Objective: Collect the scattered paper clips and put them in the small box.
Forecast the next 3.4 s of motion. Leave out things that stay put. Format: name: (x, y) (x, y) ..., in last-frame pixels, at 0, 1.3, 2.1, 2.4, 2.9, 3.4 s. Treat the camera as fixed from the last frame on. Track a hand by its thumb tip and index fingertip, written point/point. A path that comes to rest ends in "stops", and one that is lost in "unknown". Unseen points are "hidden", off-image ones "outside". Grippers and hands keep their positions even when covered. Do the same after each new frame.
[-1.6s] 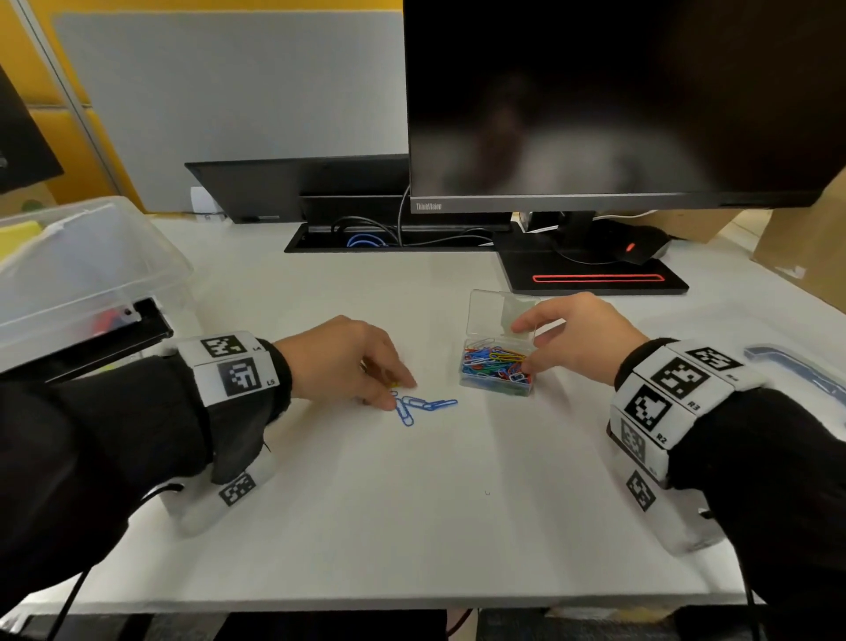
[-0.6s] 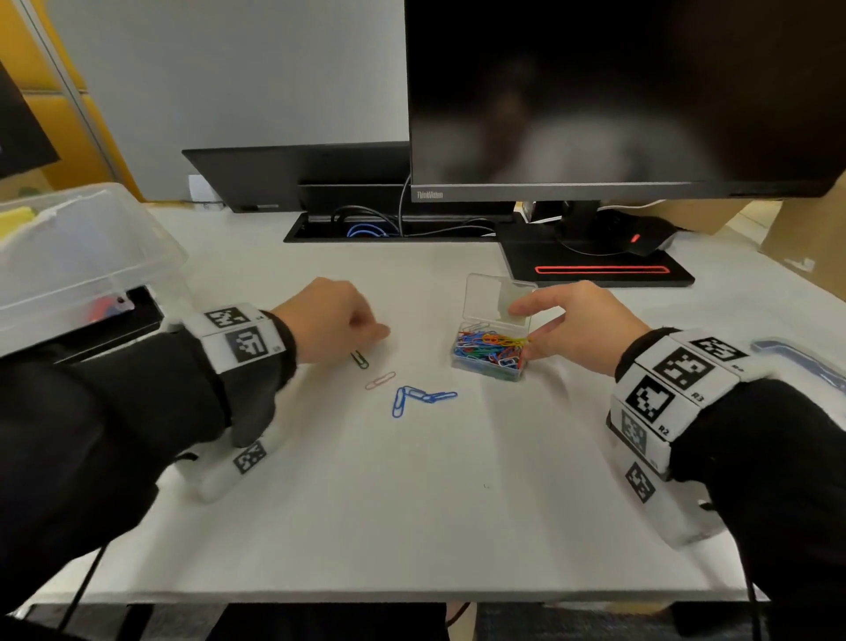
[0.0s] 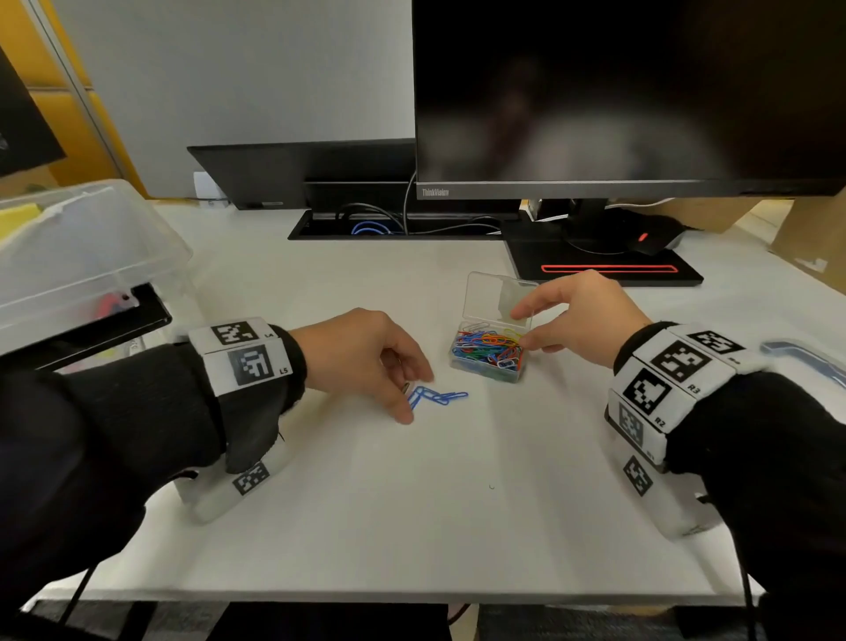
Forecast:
small clear paper clip box: (489, 346) (504, 356) (496, 365) (495, 364) (496, 365) (494, 357)
bunch of blue paper clips: (432, 397) (465, 411) (429, 393) (434, 387) (442, 384) hidden
left hand: (417, 417)/(436, 378) (470, 413)/(463, 386) (420, 385)/(430, 384) (444, 401)/(435, 383) (442, 384)/(434, 384) (506, 320)/(510, 319)
right hand: (521, 341)/(509, 312) (517, 333)/(525, 319) (514, 350)/(513, 340) (510, 339)/(511, 335) (534, 303)/(530, 301) (531, 305)/(536, 297)

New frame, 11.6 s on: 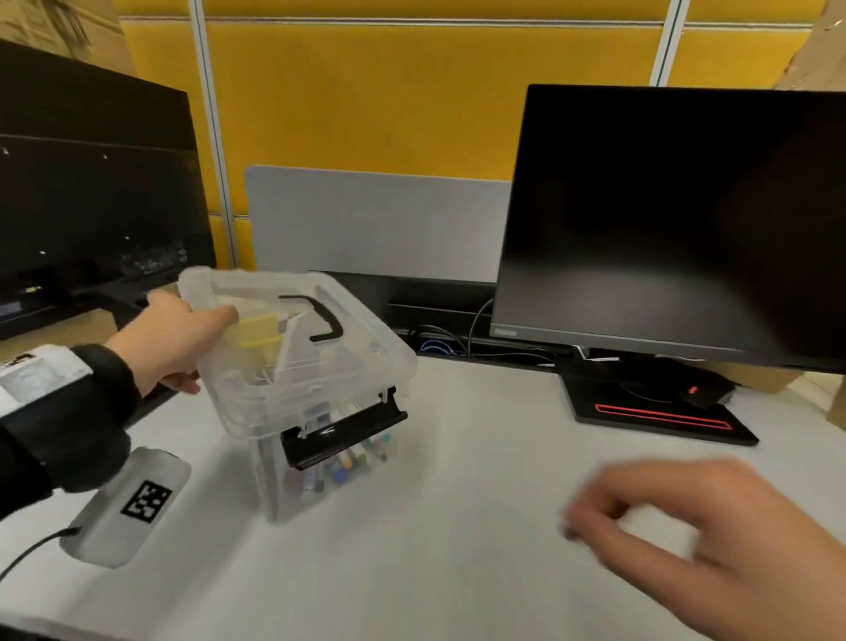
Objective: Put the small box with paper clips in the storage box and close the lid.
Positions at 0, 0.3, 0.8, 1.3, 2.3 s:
clear storage box lid with black handle: hidden (298, 349) (305, 357) (315, 358) (310, 362)

